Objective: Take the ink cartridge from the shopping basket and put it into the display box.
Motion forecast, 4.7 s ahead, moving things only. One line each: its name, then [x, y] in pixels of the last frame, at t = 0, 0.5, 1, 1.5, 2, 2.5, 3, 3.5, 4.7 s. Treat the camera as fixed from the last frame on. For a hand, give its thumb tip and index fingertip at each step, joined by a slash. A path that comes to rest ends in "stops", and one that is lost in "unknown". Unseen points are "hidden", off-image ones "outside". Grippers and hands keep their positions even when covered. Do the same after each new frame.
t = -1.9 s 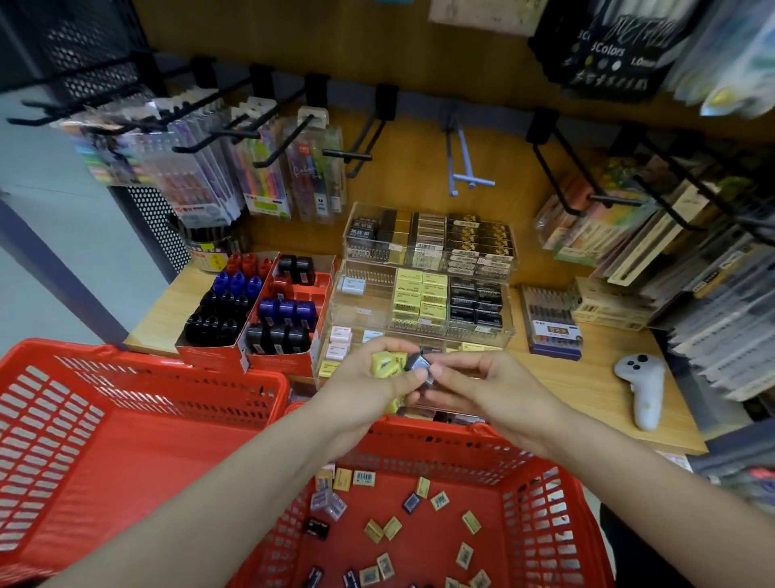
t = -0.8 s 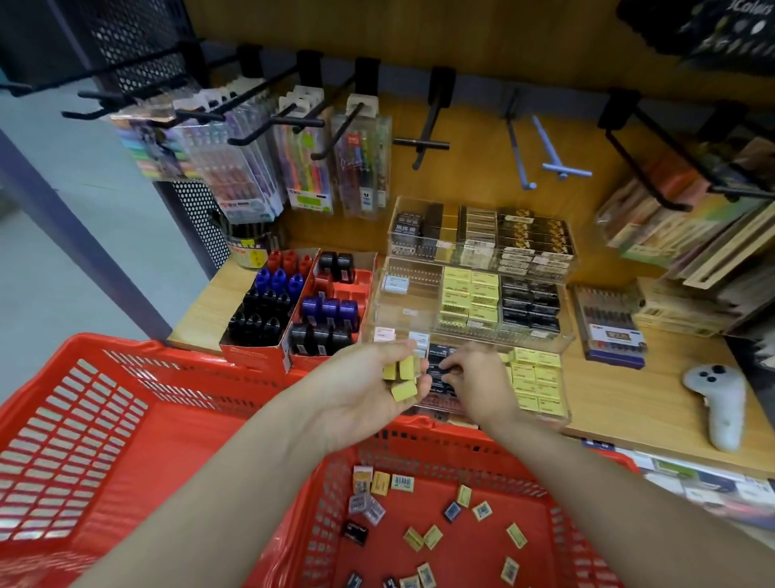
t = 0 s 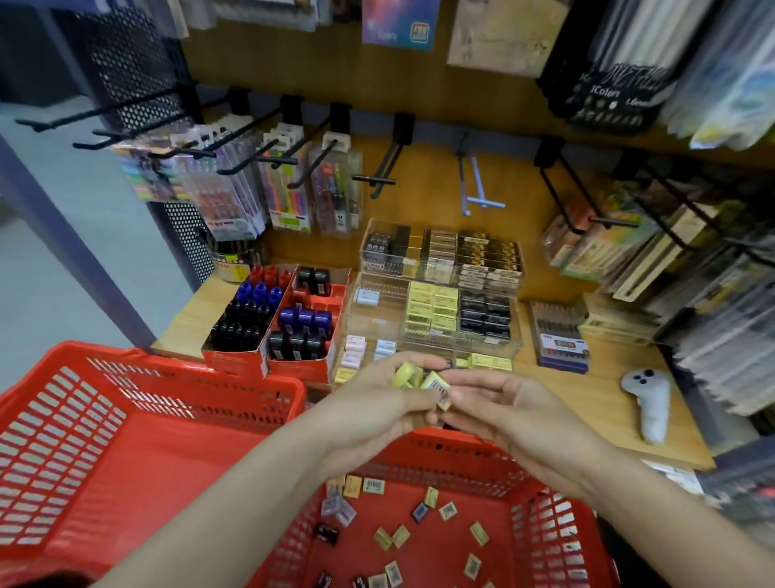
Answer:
small yellow cartridge box: [436, 388] [491, 351] [474, 368] [464, 374] hidden hidden hidden hidden hidden
small yellow cartridge box: hidden hidden hidden [410, 378] [419, 379] [510, 380] [501, 376] [487, 373] hidden
small yellow cartridge box: hidden hidden hidden [397, 370] [406, 365] [406, 374] [425, 366] [430, 368] [508, 379]
small yellow cartridge box: hidden hidden hidden hidden hidden [398, 410] [402, 405] [400, 410] [431, 398]
handful of yellow cartridge boxes: [408, 376] [387, 364] [389, 381] hidden hidden hidden hidden hidden hidden
left hand: [445, 397]/[450, 368] [419, 371]/[423, 355] [411, 363]/[417, 340] [431, 394]/[428, 365] [436, 394]/[433, 356] [408, 376]/[415, 352] [421, 367]/[428, 363] [425, 368]/[427, 366] [436, 422]/[457, 381]
right hand: [450, 398]/[436, 380] [496, 363]/[496, 347] [473, 370]/[476, 360] [469, 362]/[461, 359] [447, 358]/[442, 362] [510, 374]/[513, 371] [491, 372]/[502, 369] [482, 376]/[489, 365] [508, 384]/[514, 368]

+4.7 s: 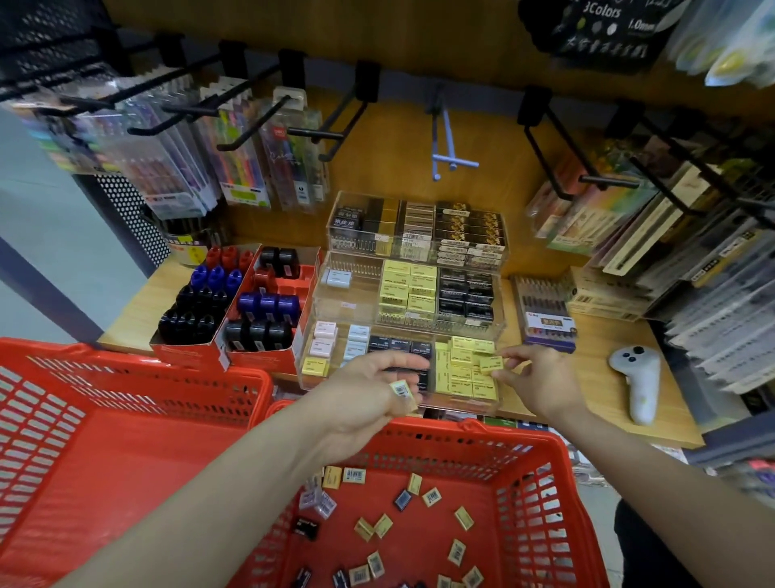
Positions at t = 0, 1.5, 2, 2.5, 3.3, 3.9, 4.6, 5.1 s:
small yellow cartridge box: [402, 392] [478, 372] [469, 374] hidden hidden hidden hidden hidden
left hand: [408, 418]/[431, 372] [366, 446]/[384, 377] [370, 446]/[385, 378] [372, 486]/[399, 461] outside/[309, 561] [352, 553]/[358, 484] [376, 559]/[379, 497] [373, 545]/[383, 509]
right hand: [491, 369]/[497, 350] [471, 378]/[481, 366] [459, 378]/[467, 369] [457, 436]/[447, 429] outside/[453, 568] [425, 553]/[461, 489] [409, 574]/[416, 507] [421, 571]/[422, 526]

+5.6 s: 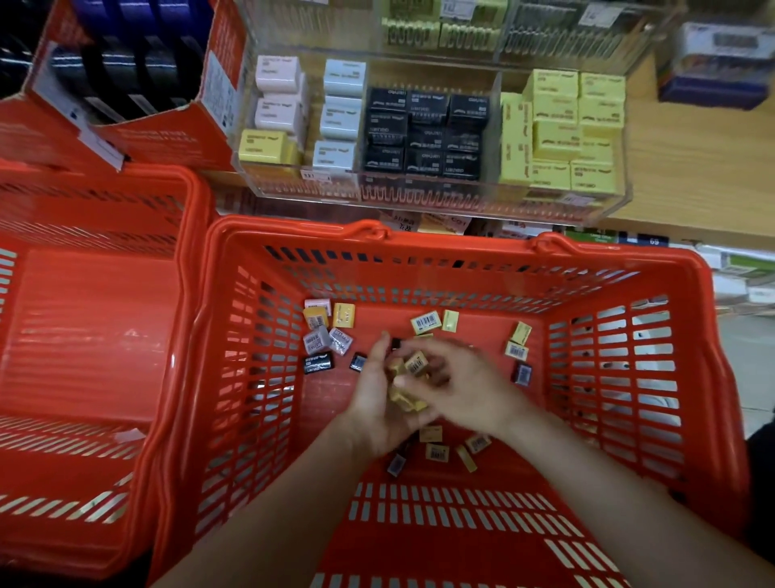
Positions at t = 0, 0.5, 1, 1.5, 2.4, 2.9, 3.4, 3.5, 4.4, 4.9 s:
handful of yellow and black cartridge boxes: [408, 381] [372, 374] [362, 376] [358, 387] [370, 381] [400, 383] [409, 462] [411, 456] hidden [388, 418]
small black cartridge box: hidden hidden hidden hidden [445, 378] hidden hidden hidden hidden outside
left hand: [393, 333]/[440, 353] [392, 385]/[395, 369] [394, 379]/[386, 376] [389, 386]/[385, 386] [408, 362]/[400, 376] unknown
right hand: [397, 375]/[396, 347] [402, 432]/[429, 350] [410, 429]/[406, 378] [431, 426]/[449, 362] [437, 395]/[426, 363] unknown

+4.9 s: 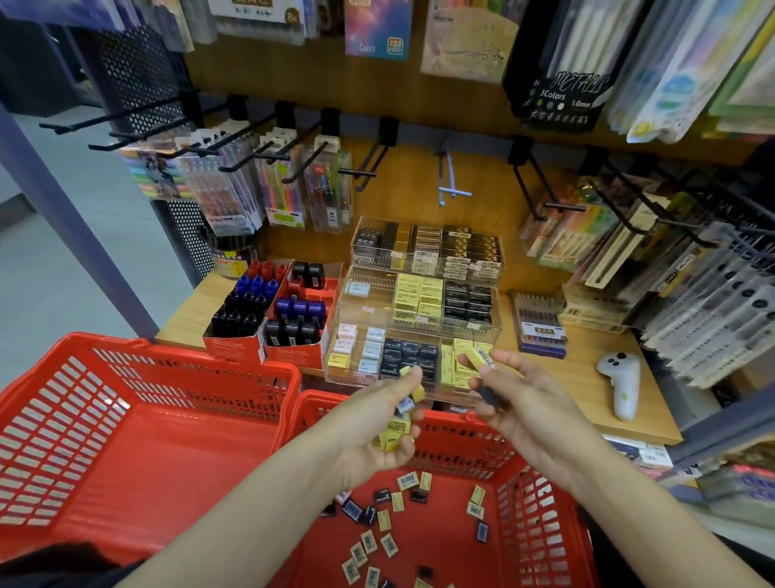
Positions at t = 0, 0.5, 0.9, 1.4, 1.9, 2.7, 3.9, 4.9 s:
handful of yellow and black cartridge boxes: [397, 424] [385, 401] [402, 404] [405, 411] [399, 413] [382, 399] [369, 383] [385, 390]
small yellow cartridge box: [480, 358] [493, 372] [489, 370] [486, 380] hidden hidden hidden hidden
small black cartridge box: [490, 395] hidden hidden hidden hidden [453, 354] [415, 362] hidden
small yellow cartridge box: hidden hidden hidden hidden hidden hidden [384, 381] [402, 389]
small black cartridge box: hidden hidden hidden hidden hidden hidden [368, 385] [384, 392]
left hand: [427, 367]/[425, 388] [413, 364]/[410, 379] [430, 372]/[424, 383] [429, 385]/[427, 398] [428, 388]/[425, 398] [413, 368]/[408, 379] [394, 385]/[378, 383] [411, 398]/[395, 391]
right hand: [478, 367]/[478, 351] [498, 355]/[497, 374] [496, 360]/[498, 359] [485, 373]/[490, 358] [490, 371]/[495, 352] [454, 354]/[457, 352] [411, 359]/[412, 350] [454, 377]/[448, 334]

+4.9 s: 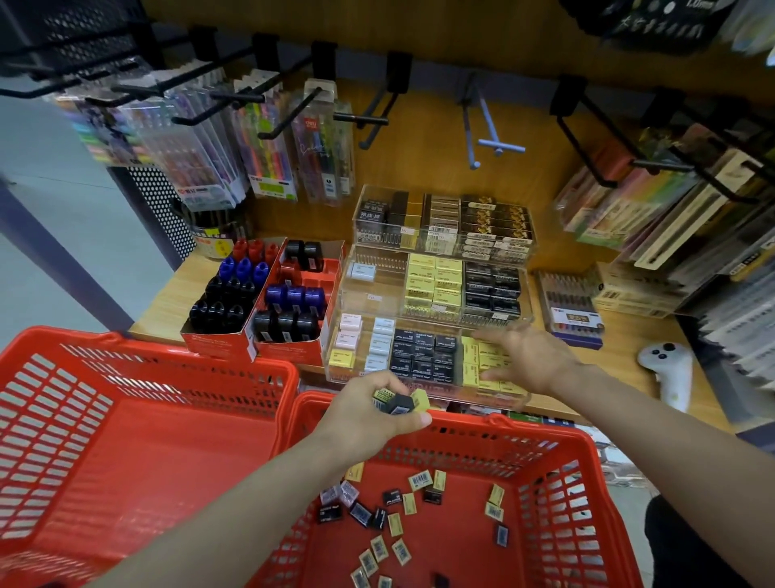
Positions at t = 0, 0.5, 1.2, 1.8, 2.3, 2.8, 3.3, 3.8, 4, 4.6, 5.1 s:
handful of yellow and black cartridge boxes: [400, 401] [442, 401] [428, 411] [429, 389] [429, 390] [390, 366] [365, 370] [386, 371] [417, 378] [446, 432] [451, 401]
small yellow cartridge box: [420, 400] [465, 404] [522, 381] [502, 368] hidden hidden hidden hidden hidden hidden hidden
small black cartridge box: [398, 404] [439, 403] [429, 376] [454, 390] [449, 398] [450, 345] [447, 355] hidden hidden hidden hidden
small yellow cartridge box: hidden hidden hidden hidden hidden hidden hidden [395, 368] [432, 376] [545, 389] [515, 381]
left hand: [431, 412]/[411, 402] [476, 421]/[451, 391] [458, 379]/[454, 378] [467, 389]/[459, 370] [465, 401]/[465, 384] [407, 363]/[401, 351] [380, 356]/[371, 348] [409, 371]/[395, 351] [441, 388]/[435, 360] [470, 412]/[471, 386] [471, 402]/[467, 372]
right hand: [478, 377]/[469, 325] [477, 406]/[463, 412] [533, 388]/[528, 378] [498, 378]/[502, 370] [459, 401]/[454, 384] [443, 350]/[445, 331] [449, 354]/[454, 338] [415, 342]/[413, 349] [438, 358]/[417, 377] [549, 393]/[549, 382] [518, 381]/[526, 369]

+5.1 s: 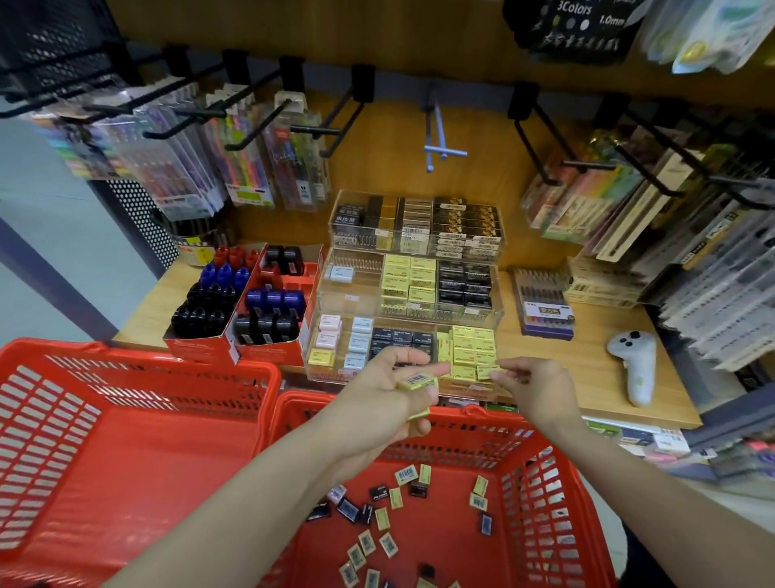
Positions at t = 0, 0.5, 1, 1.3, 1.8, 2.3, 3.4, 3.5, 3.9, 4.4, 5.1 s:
small yellow cartridge box: [488, 372] [465, 373] hidden hidden hidden hidden hidden hidden hidden hidden hidden
small yellow cartridge box: hidden hidden [406, 381] [423, 390] [468, 346] [451, 352] hidden hidden hidden hidden hidden
small yellow cartridge box: hidden hidden hidden hidden [408, 382] [399, 368] [479, 361] [468, 365] [445, 365] hidden hidden
small yellow cartridge box: hidden hidden hidden hidden hidden hidden [358, 395] [368, 394] [387, 384] [409, 370] [492, 343]
left hand: [436, 390]/[433, 363] [422, 391]/[420, 362] [413, 390]/[433, 352] [426, 412]/[444, 361] [413, 382]/[428, 370] [396, 368]/[414, 347] [382, 380]/[387, 351] [391, 386]/[402, 359] [397, 397]/[409, 361] [428, 387]/[420, 356] [460, 390]/[448, 325]
right hand: [490, 372]/[498, 361] [461, 379]/[464, 374] [437, 352]/[419, 368] [430, 399]/[428, 387] [453, 351]/[468, 343] [437, 360]/[448, 333] [479, 369]/[484, 344] [465, 373]/[472, 352] [431, 372]/[456, 362] [427, 353]/[416, 361] [496, 344]/[501, 337]

